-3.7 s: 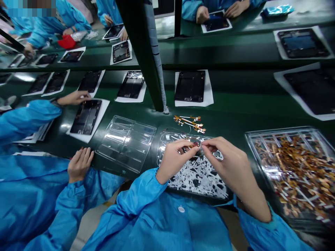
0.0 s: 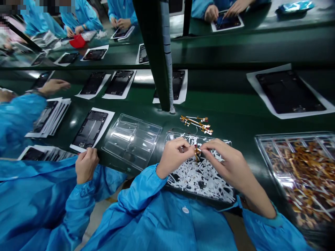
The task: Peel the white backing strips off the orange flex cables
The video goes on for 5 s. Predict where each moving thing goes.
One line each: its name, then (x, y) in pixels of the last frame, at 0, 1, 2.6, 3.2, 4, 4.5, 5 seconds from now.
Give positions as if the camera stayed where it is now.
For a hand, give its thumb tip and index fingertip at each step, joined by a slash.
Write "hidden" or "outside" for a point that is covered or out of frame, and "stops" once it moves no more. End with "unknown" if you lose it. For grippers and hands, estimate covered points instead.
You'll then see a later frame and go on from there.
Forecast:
orange flex cable: (197, 151) (196, 151) (117, 135) (117, 135) hidden hidden hidden
orange flex cable: hidden hidden (220, 148) (209, 160) (204, 153) (203, 153) (205, 156)
left hand: (194, 146)/(189, 155) (199, 158)/(198, 145) (148, 136)/(147, 130) (203, 163)/(204, 161) (194, 153)/(199, 153) (200, 151)/(205, 150) (201, 156)/(203, 152)
right hand: (204, 152)/(200, 152) (205, 157)/(200, 153) (225, 155)/(226, 146) (209, 160)/(210, 160) (211, 157)/(211, 159) (205, 159)/(203, 158) (207, 155)/(203, 155)

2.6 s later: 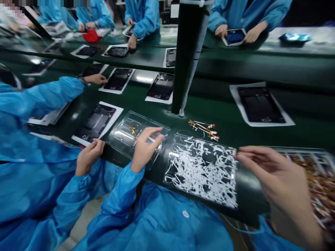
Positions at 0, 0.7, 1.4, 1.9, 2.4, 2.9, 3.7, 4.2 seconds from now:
orange flex cable: (236, 154) (224, 164) (216, 158) (216, 157) (218, 161) (215, 160) (215, 161) (217, 164)
left hand: (163, 136)/(162, 129) (219, 167)/(220, 165) (205, 157)/(210, 158) (213, 155)/(218, 155) (214, 160)/(216, 157) (210, 158)/(211, 158) (212, 156)/(215, 154) (204, 157)/(205, 156)
right hand: (241, 161)/(242, 153) (225, 164)/(224, 165) (224, 162)/(223, 165) (217, 163)/(214, 163) (221, 160)/(215, 160) (220, 163)/(214, 163) (218, 170)/(215, 169) (229, 171)/(223, 169)

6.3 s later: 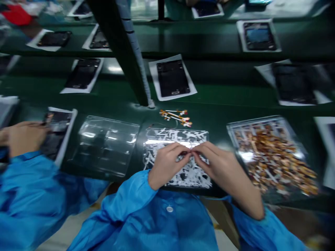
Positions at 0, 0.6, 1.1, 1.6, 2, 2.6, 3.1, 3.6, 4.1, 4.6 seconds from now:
orange flex cable: (191, 150) (186, 152) (184, 151) (187, 156) (182, 149) (180, 146) (179, 148) (179, 147) stops
left hand: (188, 153)/(189, 152) (189, 153)/(183, 152) (186, 157)/(179, 150) (191, 162)/(182, 155) (188, 153)/(180, 152) (181, 149)/(178, 148) (178, 150)/(180, 149) (179, 151)/(180, 150) (178, 150)/(179, 149) (180, 151)/(183, 151)
right hand: (193, 154)/(188, 153) (189, 152)/(190, 153) (189, 156)/(188, 153) (188, 156)/(190, 156) (186, 150)/(185, 154) (183, 151)/(181, 147) (180, 147)/(181, 150) (180, 148)/(181, 150) (182, 149)/(183, 151) (183, 155)/(180, 150)

